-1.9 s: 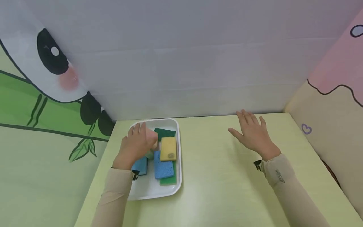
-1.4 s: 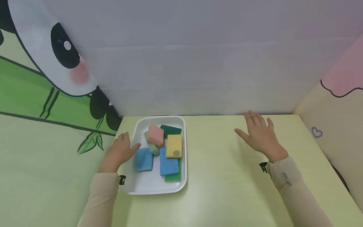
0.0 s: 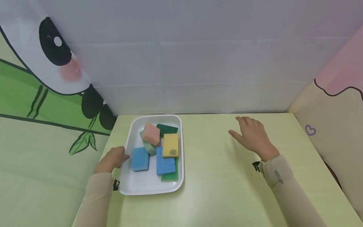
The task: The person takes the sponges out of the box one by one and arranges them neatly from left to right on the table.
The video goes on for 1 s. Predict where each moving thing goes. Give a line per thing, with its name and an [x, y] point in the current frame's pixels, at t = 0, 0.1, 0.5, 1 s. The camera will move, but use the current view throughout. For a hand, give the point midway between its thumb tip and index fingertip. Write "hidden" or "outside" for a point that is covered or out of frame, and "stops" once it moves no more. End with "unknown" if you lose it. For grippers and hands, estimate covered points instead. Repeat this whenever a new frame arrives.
right hand: [228, 125] [228, 125] [222, 123] [193, 121]

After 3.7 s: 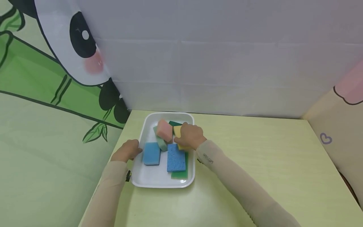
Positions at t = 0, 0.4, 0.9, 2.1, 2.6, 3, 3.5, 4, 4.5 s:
yellow sponge with dark spot: [181, 136] [188, 130] [203, 129] [215, 129] [215, 131] [214, 133] [214, 133] [216, 137] [216, 137]
right hand: [175, 136] [185, 131] [200, 130] [210, 130] [211, 132] [209, 134] [210, 134] [213, 133] [222, 139]

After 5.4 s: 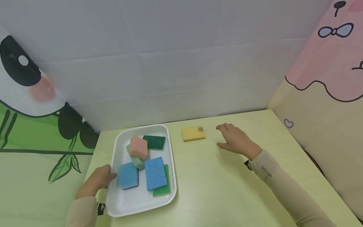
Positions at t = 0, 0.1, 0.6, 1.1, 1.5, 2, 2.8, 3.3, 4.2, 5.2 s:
blue porous sponge: [155, 173] [155, 173] [155, 173] [155, 173] [155, 173] [155, 174] [155, 173] [154, 169] [170, 156] [209, 135]
right hand: [212, 136] [211, 137] [189, 141] [163, 151] [148, 161] [146, 170] [146, 173] [147, 168] [167, 156] [206, 136]

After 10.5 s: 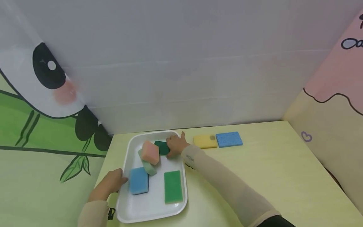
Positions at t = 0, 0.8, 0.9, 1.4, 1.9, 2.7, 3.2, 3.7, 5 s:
dark green scouring sponge: [165, 148] [165, 147] [165, 146] [168, 140] [175, 138] [192, 131] [203, 130] [217, 129] [253, 134]
right hand: [163, 148] [164, 147] [163, 146] [166, 140] [175, 138] [191, 131] [201, 129] [216, 128] [251, 132]

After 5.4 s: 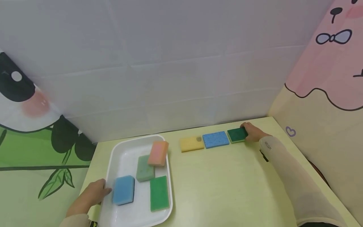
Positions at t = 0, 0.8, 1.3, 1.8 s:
right hand: [238, 132] [237, 133] [238, 132] [231, 128]

